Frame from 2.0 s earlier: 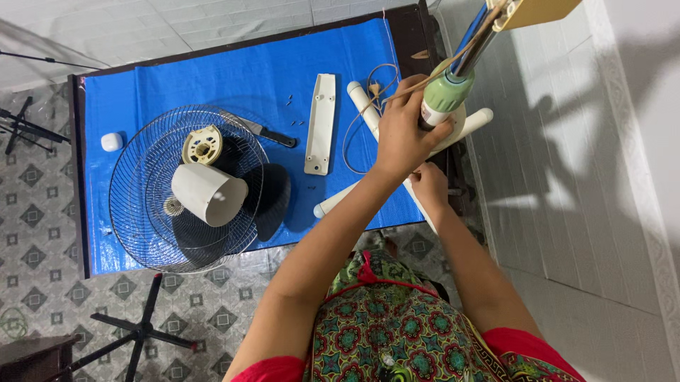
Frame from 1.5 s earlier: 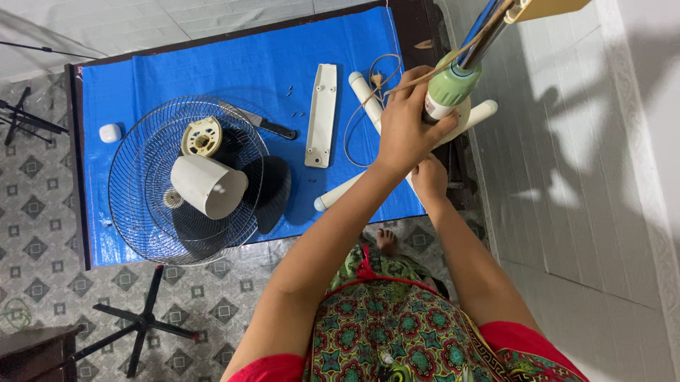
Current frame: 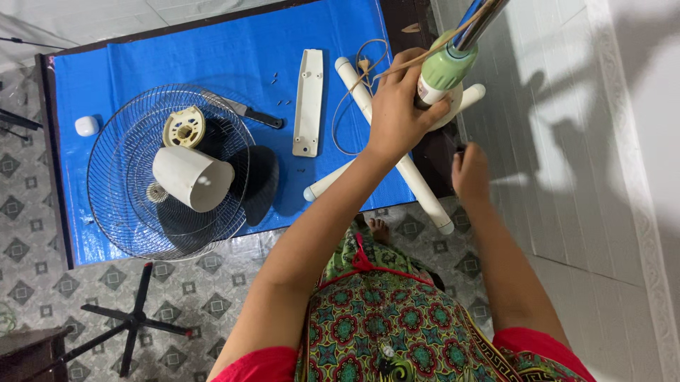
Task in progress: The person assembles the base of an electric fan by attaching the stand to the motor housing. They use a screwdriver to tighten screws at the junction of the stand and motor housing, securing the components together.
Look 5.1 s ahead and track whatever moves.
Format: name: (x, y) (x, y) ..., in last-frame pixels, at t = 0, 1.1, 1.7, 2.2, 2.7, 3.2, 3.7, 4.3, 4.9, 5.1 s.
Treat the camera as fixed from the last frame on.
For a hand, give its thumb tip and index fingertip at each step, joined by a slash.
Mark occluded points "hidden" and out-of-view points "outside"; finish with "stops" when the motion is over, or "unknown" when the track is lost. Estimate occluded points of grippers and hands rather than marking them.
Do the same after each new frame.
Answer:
black-handled screwdriver: (460, 152) (439, 151) (433, 151) (434, 150) (426, 151) (438, 150) (460, 160) hidden hidden hidden
right hand: (455, 154)/(464, 146) (438, 153)/(440, 149) (433, 152)/(435, 148) (435, 151)/(436, 147) (432, 155)/(424, 143) (434, 148)/(436, 143) (460, 154)/(463, 154) (436, 176)/(432, 165) (405, 156)/(407, 152) (404, 156)/(408, 152)

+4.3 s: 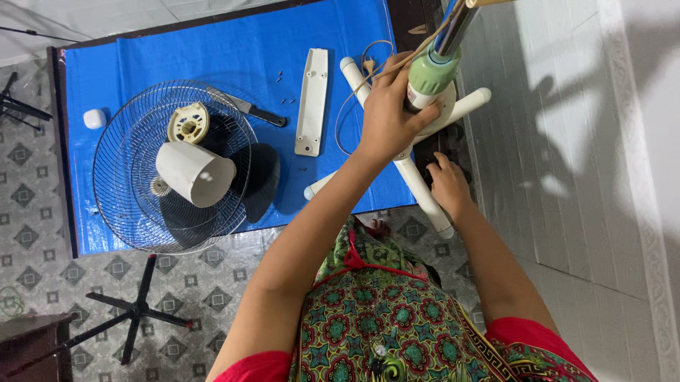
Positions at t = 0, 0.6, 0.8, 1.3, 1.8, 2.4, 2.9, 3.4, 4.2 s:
right hand: (435, 177)/(431, 166) (404, 156)/(406, 152) (403, 155)/(408, 152) (400, 150)/(404, 142) (400, 151)/(405, 143) (404, 153)/(405, 151) (400, 151)/(403, 145) (403, 151)/(405, 145) (397, 147)/(404, 134)

